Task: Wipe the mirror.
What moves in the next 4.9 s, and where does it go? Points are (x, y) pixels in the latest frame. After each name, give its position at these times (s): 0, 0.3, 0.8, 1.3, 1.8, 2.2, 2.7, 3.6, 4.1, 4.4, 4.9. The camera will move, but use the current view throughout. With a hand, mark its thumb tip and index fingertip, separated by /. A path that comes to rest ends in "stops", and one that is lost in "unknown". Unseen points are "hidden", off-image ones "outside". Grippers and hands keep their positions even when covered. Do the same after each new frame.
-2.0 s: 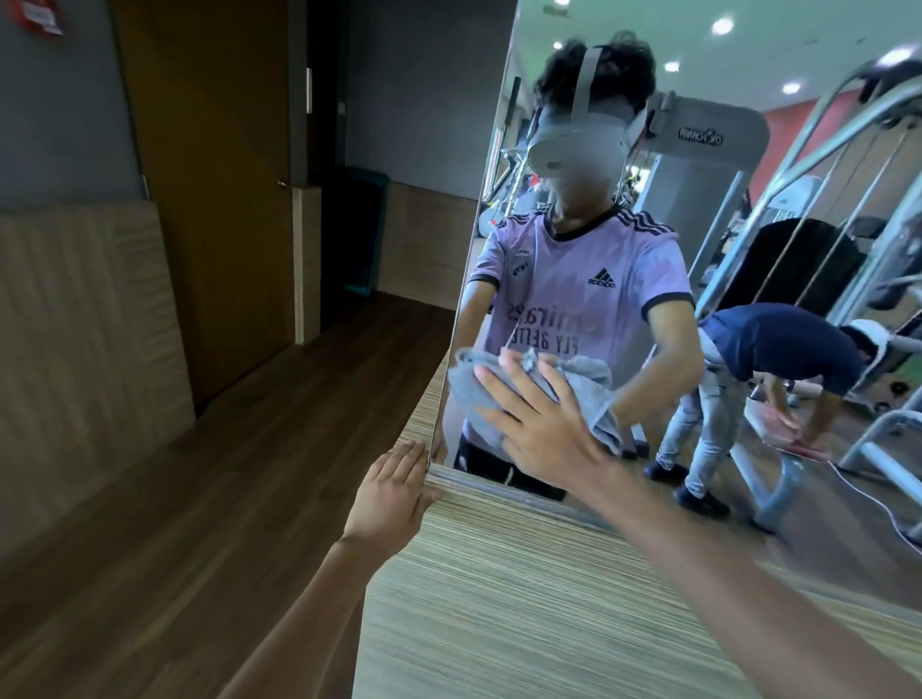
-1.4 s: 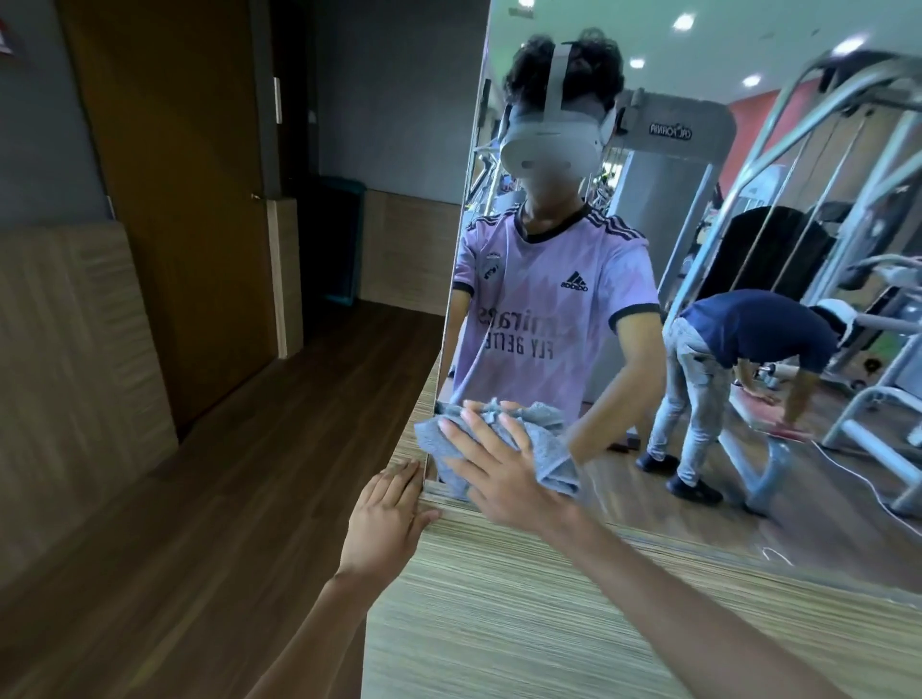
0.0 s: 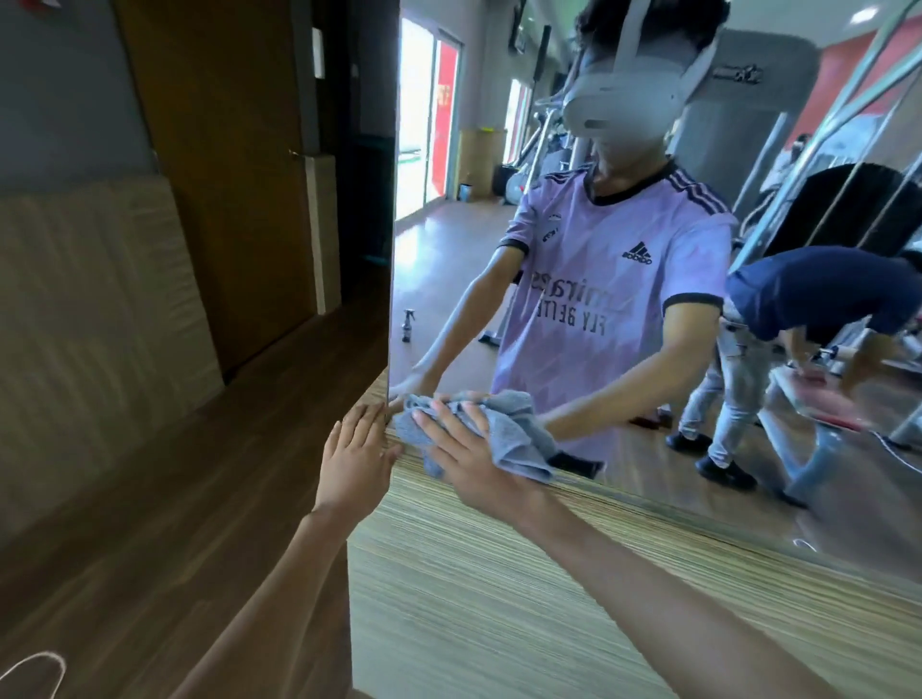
gray cleaning cloth: (480, 432) (541, 452) (457, 423) (487, 438) (609, 481) (721, 517) (855, 564) (782, 544) (869, 575) outside outside
left hand: (399, 440)/(384, 412) (407, 440)/(381, 403) (399, 450)/(376, 407) (407, 446)/(379, 406) (447, 446)/(402, 426) (549, 477)/(490, 462) (562, 478)/(511, 464) (571, 482)/(512, 467) (614, 499)/(553, 486) (792, 554)/(697, 529) (779, 553)/(714, 530)
right hand: (450, 450)/(424, 423) (514, 464)/(490, 434) (417, 446)/(392, 406) (455, 453)/(431, 420) (588, 496)/(567, 466) (677, 528)/(650, 502) (816, 580)/(785, 539) (739, 555)/(708, 516) (845, 589)/(807, 561) outside outside

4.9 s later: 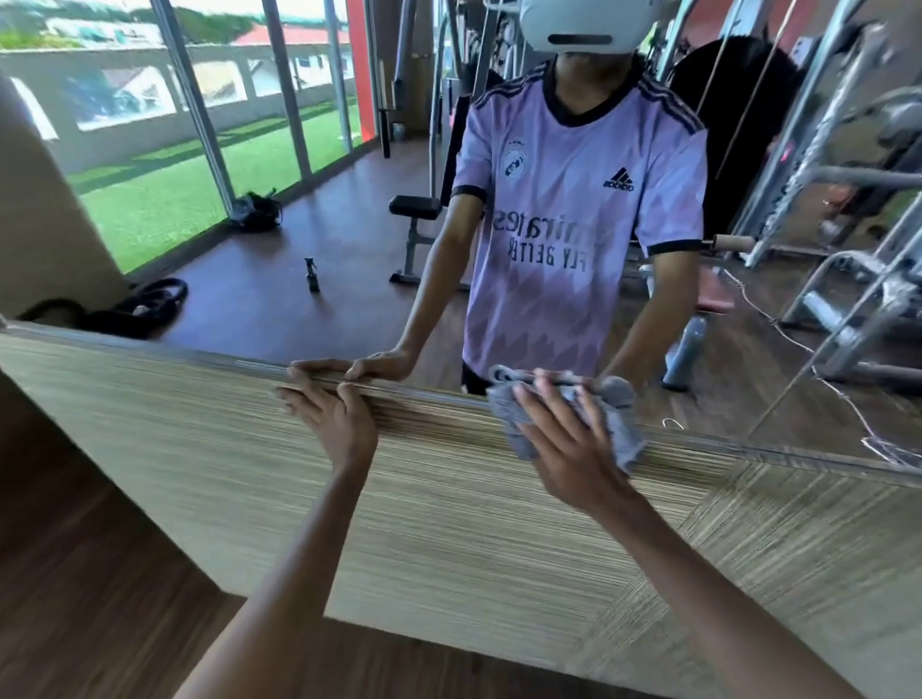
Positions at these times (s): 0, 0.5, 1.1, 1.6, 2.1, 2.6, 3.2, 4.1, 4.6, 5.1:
gray cleaning cloth: (566, 417) (488, 407) (727, 445) (697, 440) (648, 430) (693, 406) (727, 418) (772, 416) (781, 382) (782, 369)
left hand: (338, 386)/(295, 378) (353, 390)/(307, 382) (480, 406)/(423, 392) (508, 411)/(438, 397) (546, 418)/(495, 376) (594, 387)/(580, 324) (595, 385)/(588, 321) (601, 343)/(589, 275) (611, 329)/(598, 269) (607, 329)/(600, 272)
right hand: (536, 429)/(519, 401) (459, 416)/(442, 395) (675, 453)/(663, 427) (657, 444)/(639, 421) (613, 443)/(594, 421) (635, 409)/(631, 381) (673, 428)/(662, 392) (711, 401)/(706, 364) (727, 374)/(734, 332) (727, 361)/(763, 318)

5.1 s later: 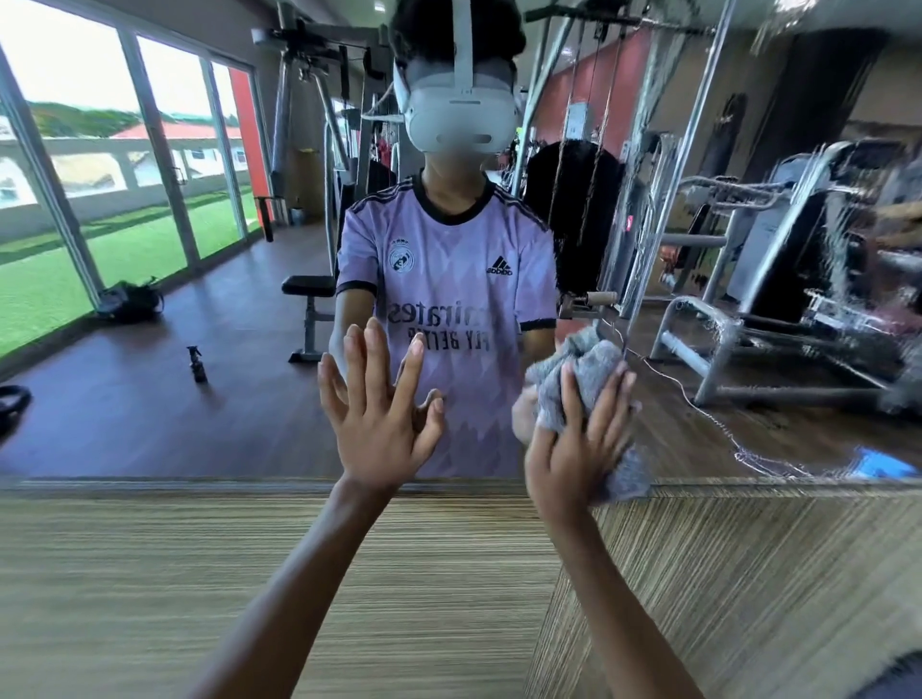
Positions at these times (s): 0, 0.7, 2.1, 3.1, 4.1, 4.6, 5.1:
gray cleaning cloth: (583, 406) (550, 424) (582, 376) (524, 331) (569, 341) (607, 292) (642, 196)
left hand: (435, 389)/(412, 336) (433, 390)/(410, 340) (433, 391)/(412, 340) (436, 365)/(420, 308) (421, 313)/(408, 247) (447, 249)/(437, 170) (451, 246)/(439, 167)
right hand: (541, 405)/(561, 363) (515, 438)/(501, 411) (561, 359)/(591, 311) (499, 318)/(510, 259) (550, 332)/(544, 268) (600, 245)/(630, 168) (665, 133)/(715, 73)

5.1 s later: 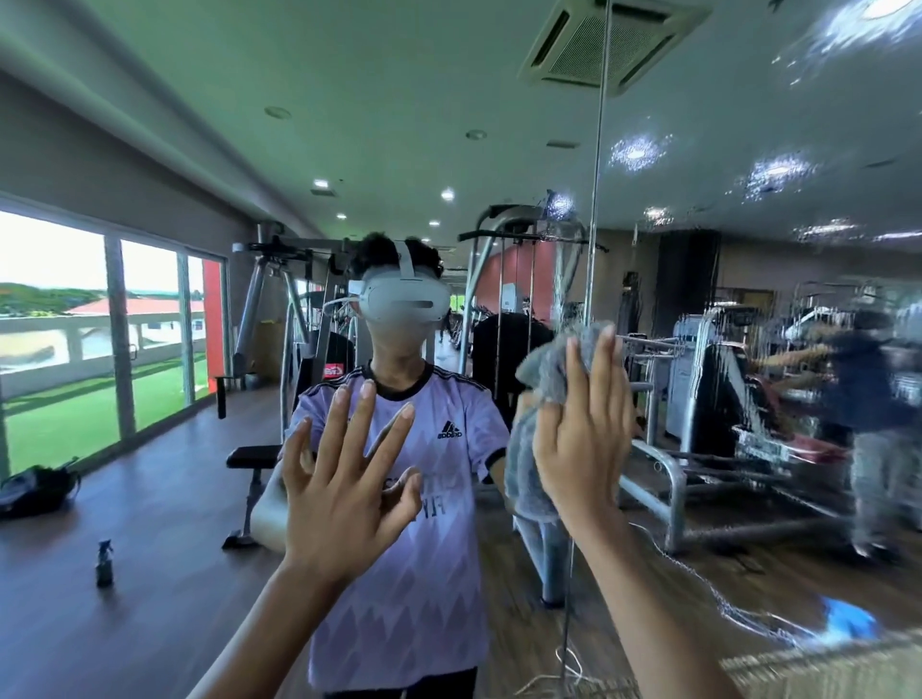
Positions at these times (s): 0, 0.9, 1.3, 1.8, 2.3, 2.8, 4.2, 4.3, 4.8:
gray cleaning cloth: (558, 418) (570, 365) (560, 370) (554, 326) (544, 279) (527, 291) (502, 121) (523, 166) (547, 149)
left hand: (410, 463)/(398, 403) (397, 403)/(387, 339) (403, 373)/(389, 304) (412, 335)/(381, 262) (397, 326)/(376, 255) (374, 319)/(366, 255) (408, 61)/outside (404, 56)/outside (398, 53)/outside
right hand: (564, 377)/(589, 335) (558, 324)/(574, 276) (546, 324)/(570, 270) (550, 292)/(580, 239) (529, 247)/(557, 194) (518, 259)/(552, 209) (479, 87)/(498, 10) (508, 121)/(515, 48) (535, 123)/(509, 58)

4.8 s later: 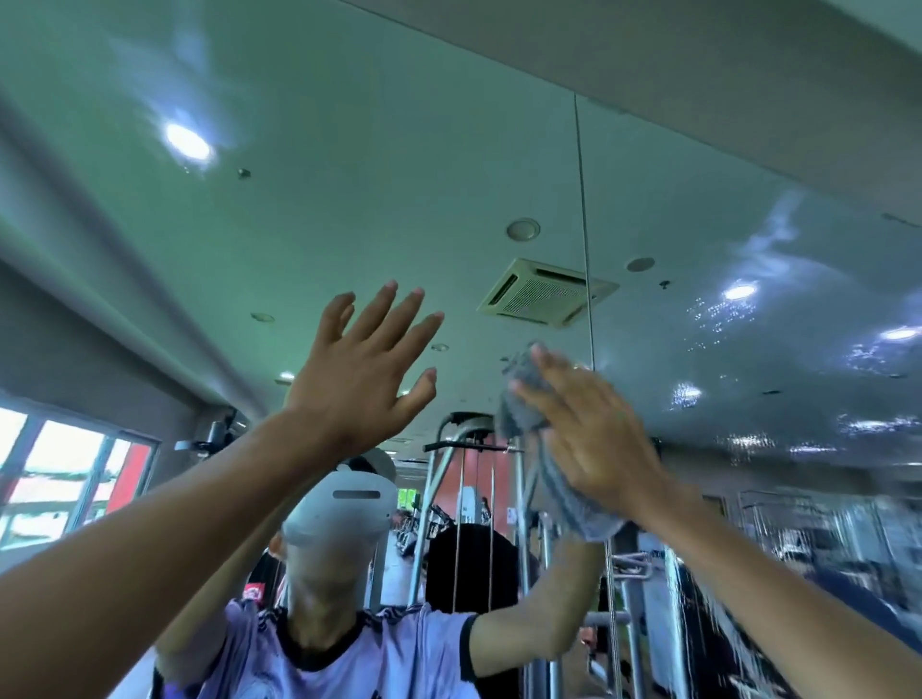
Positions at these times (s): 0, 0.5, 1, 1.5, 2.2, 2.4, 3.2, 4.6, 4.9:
gray cleaning cloth: (555, 447) (546, 384) (555, 305) (584, 291) (495, 254) (542, 286) (352, 198) (193, 186) outside
left hand: (425, 366)/(421, 317) (429, 360)/(417, 306) (430, 293)/(421, 246) (427, 292)/(429, 235) (424, 294)/(424, 237) (424, 295)/(424, 238) outside/(21, 150) outside outside
right hand: (541, 422)/(518, 370) (536, 336)/(523, 296) (549, 274)/(538, 248) (574, 252)/(573, 225) (481, 230)/(473, 195) (530, 259)/(514, 240) (330, 144)/(361, 131) (144, 138)/(184, 109) outside

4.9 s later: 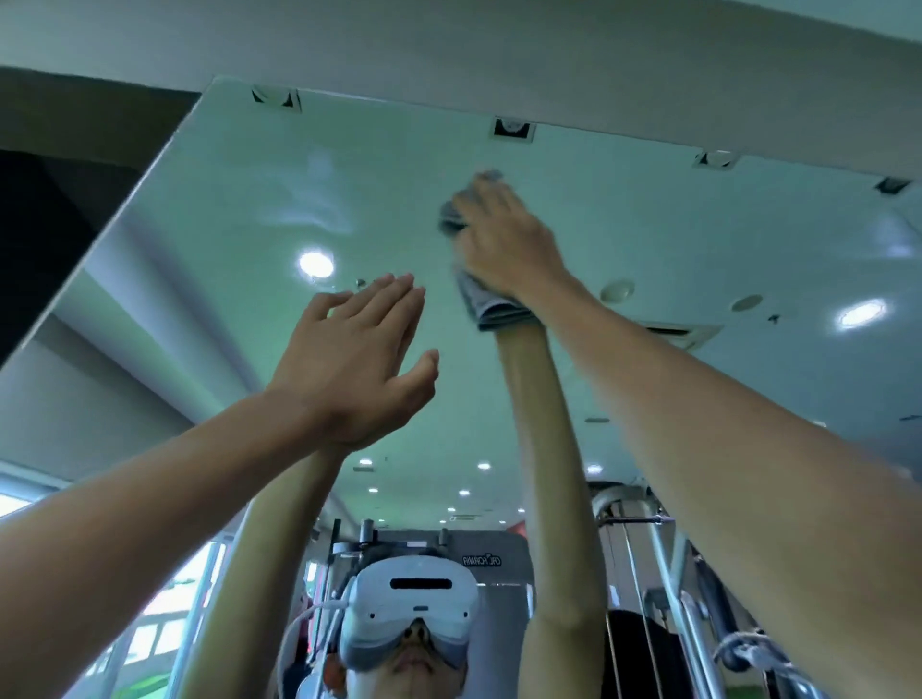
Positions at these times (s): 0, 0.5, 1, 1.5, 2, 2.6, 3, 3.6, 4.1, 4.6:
gray cleaning cloth: (488, 255) (442, 268) (408, 247) (299, 228) (239, 223) (168, 255) (319, 242) (456, 271) (615, 297) (657, 300)
left hand: (433, 352)/(421, 280) (286, 360)/(279, 290) (244, 384)/(250, 298) (197, 407)/(219, 343) (110, 405)/(99, 315) (93, 418)/(75, 329) (104, 421)/(84, 331) (357, 415)/(316, 328) (631, 411)/(562, 332) (636, 416)/(565, 337)
right hand: (465, 238)/(454, 205) (415, 234)/(431, 204) (366, 207)/(379, 180) (251, 192)/(258, 164) (173, 192)/(174, 160) (105, 248)/(93, 214) (262, 213)/(275, 185) (419, 255)/(407, 224) (589, 274)/(578, 237) (625, 282)/(612, 244)

